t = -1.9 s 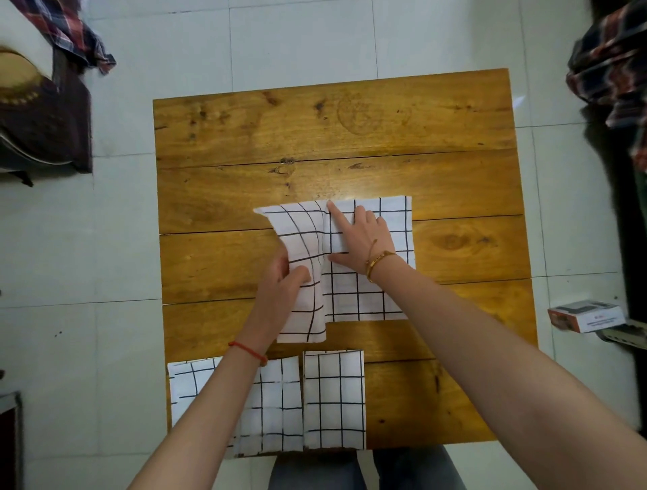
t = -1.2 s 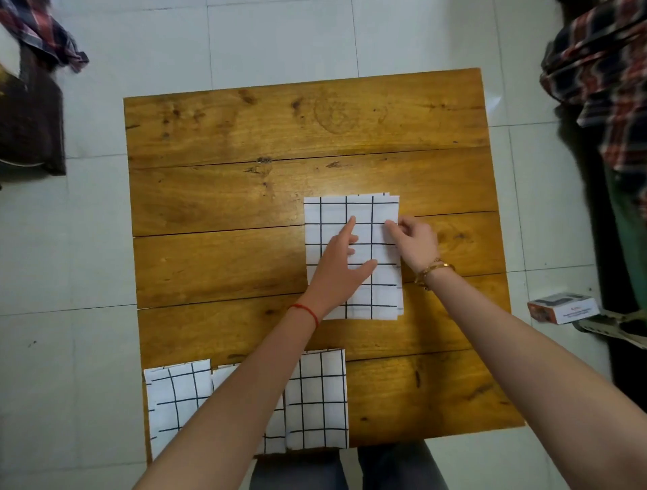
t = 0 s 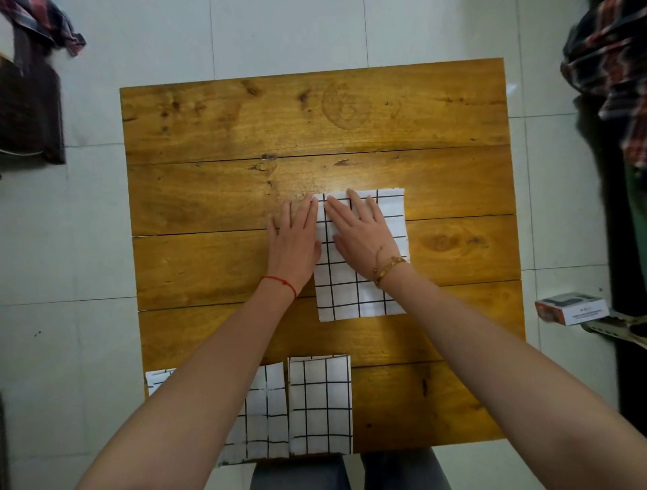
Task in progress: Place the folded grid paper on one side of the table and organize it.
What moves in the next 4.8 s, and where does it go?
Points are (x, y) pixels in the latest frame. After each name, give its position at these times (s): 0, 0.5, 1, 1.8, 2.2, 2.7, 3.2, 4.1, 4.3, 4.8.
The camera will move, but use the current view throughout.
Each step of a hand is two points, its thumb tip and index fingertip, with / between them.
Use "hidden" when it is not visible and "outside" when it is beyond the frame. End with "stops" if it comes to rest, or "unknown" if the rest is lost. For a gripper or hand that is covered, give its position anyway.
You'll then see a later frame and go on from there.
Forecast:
white grid paper: (361, 255) (363, 255) (359, 253) (360, 251) (357, 253) (353, 252) (365, 277) stops
left hand: (318, 238)/(312, 195) (321, 239)/(314, 196) (320, 300)/(317, 266) (319, 266)/(309, 259) (321, 258)/(314, 250) (309, 257)/(309, 247) (310, 268)/(318, 259) (318, 298)/(314, 268) (317, 303)/(312, 269) (315, 337)/(322, 301)
right hand: (337, 235)/(329, 202) (381, 219)/(381, 188) (350, 239)/(343, 205) (417, 245)/(425, 242) (396, 248)/(406, 252) (397, 250)/(401, 241) (416, 252)/(406, 250) (343, 294)/(332, 261) (370, 284)/(365, 250) (370, 310)/(362, 281)

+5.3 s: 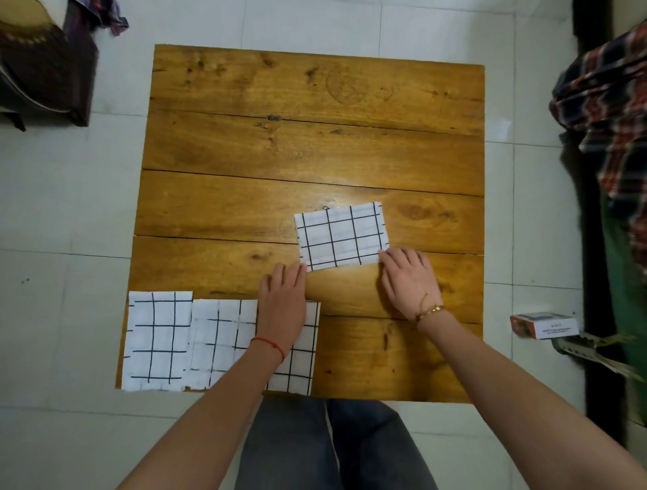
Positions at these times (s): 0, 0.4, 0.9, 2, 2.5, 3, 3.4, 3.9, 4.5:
white grid paper: (342, 236) (339, 236) (326, 229) (164, 242) (158, 245) (157, 248) (157, 248) (157, 248) (149, 241)
white grid paper: (292, 349) (292, 349) (292, 349) (292, 349) (292, 349) (292, 349) (285, 344) (261, 304) (210, 247)
left hand: (298, 294)/(303, 263) (314, 262)/(297, 256) (284, 235)/(278, 233) (113, 244)/(114, 216) (115, 252)/(125, 234) (238, 360)/(243, 345) (252, 364)/(252, 348) (231, 303)/(238, 308) (176, 258)/(173, 236)
right hand: (385, 272)/(384, 256) (360, 210)/(358, 205) (340, 210)/(340, 212) (177, 246)/(182, 252) (224, 263)/(226, 260) (319, 349)/(324, 346) (310, 355)/(311, 353) (284, 307)/(282, 311) (242, 253)/(242, 252)

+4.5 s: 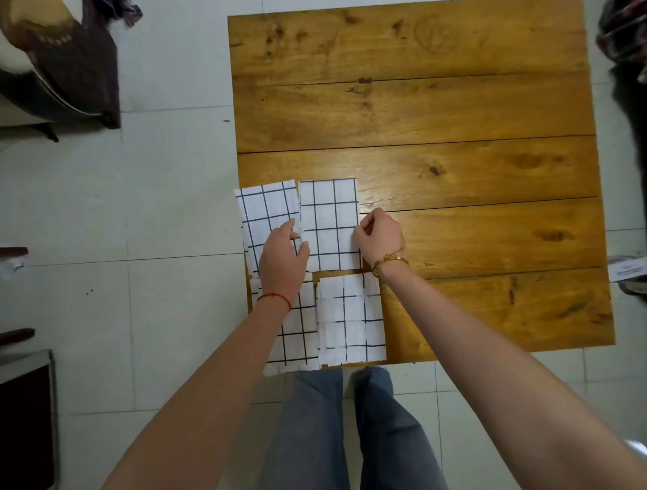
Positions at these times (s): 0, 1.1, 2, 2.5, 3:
left hand: (302, 239)/(292, 218) (270, 277)/(238, 249) (267, 311)/(246, 282) (267, 284)/(251, 258) (267, 318)/(247, 292)
right hand: (364, 227)/(363, 226) (368, 271)/(389, 260) (357, 290)/(376, 286) (362, 268)/(369, 248) (350, 311)/(376, 285)

